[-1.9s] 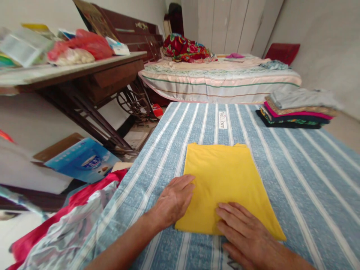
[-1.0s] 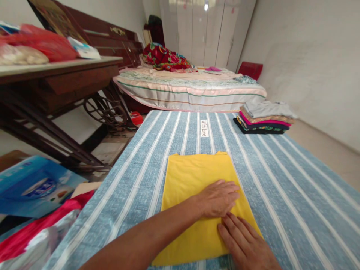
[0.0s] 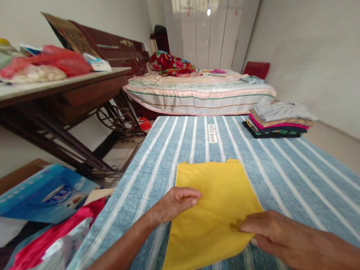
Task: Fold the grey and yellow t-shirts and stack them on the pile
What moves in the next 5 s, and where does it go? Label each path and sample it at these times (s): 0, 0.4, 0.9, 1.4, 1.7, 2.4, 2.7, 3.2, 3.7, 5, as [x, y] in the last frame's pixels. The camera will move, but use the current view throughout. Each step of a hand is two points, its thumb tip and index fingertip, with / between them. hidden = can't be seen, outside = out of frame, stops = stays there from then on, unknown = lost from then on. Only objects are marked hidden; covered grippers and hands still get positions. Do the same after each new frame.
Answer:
yellow t-shirt: [215, 206] [213, 181] [212, 177] [212, 177] [211, 178] [213, 177] [213, 177] [213, 178] [211, 177] [209, 177]
left hand: [199, 202]/[203, 200] [172, 162]/[192, 173] [185, 175]/[186, 171] [185, 170]/[184, 168] [184, 172]/[184, 172] [207, 176]/[202, 165] [210, 178]/[203, 164] [210, 179]/[204, 164] [202, 176]/[201, 164] [201, 173]/[191, 163]
right hand: [252, 235]/[248, 237] [223, 163]/[227, 166] [224, 160]/[226, 159] [230, 159]/[229, 157] [228, 161]/[229, 159] [227, 159]/[229, 158] [228, 160]/[230, 158] [230, 160]/[229, 157] [205, 180]/[207, 165] [212, 173]/[216, 162]

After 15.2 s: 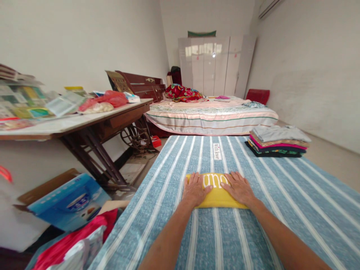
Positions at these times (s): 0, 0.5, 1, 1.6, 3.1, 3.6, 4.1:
yellow t-shirt: [217, 190] [216, 190] [216, 190] [216, 190] [215, 189] [215, 189] [216, 197]
right hand: [222, 183]/[225, 175] [222, 183]/[226, 175] [222, 183]/[225, 175] [225, 180]/[226, 173] [241, 208]/[231, 192] [245, 200]/[235, 194] [253, 220]/[242, 217]

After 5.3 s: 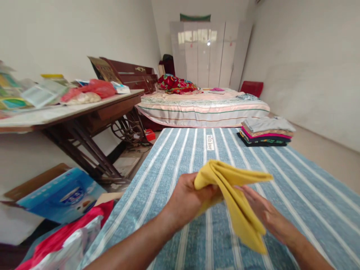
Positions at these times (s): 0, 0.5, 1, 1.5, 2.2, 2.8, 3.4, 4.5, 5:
yellow t-shirt: [232, 192] [214, 250] [215, 257] [227, 222] [226, 224] [226, 224] [225, 220] stops
left hand: [222, 188]/[223, 184] [184, 217]/[187, 214] [175, 208]/[178, 204] [190, 225]/[189, 217] [183, 219]/[182, 211] [184, 219]/[184, 206] [217, 221]/[206, 202] stops
right hand: [262, 209]/[238, 187] [251, 236]/[225, 251] outside/[238, 256] [251, 197]/[247, 193] [248, 193]/[248, 187] [251, 193]/[254, 183] [235, 202]/[229, 205] [240, 199]/[237, 202] outside

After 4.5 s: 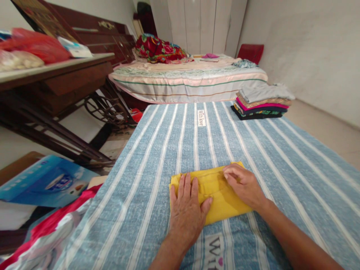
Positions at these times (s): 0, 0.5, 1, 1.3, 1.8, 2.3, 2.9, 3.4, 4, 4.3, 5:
left hand: [207, 198]/[196, 180] [206, 197]/[196, 180] [205, 198]/[195, 180] [201, 196]/[194, 179] [190, 196]/[187, 180] [169, 192]/[169, 185] [173, 191]/[174, 193] [172, 186]/[172, 194] [174, 186]/[168, 177] [172, 186]/[166, 180] [179, 188]/[177, 193]
right hand: [228, 175]/[225, 178] outside [217, 202]/[217, 175] [216, 202]/[217, 176] [217, 202]/[217, 176] [217, 202]/[217, 176] [217, 202]/[217, 176] [216, 201]/[216, 176] [215, 200]/[217, 175] [215, 200]/[217, 174] [247, 180]/[248, 187]

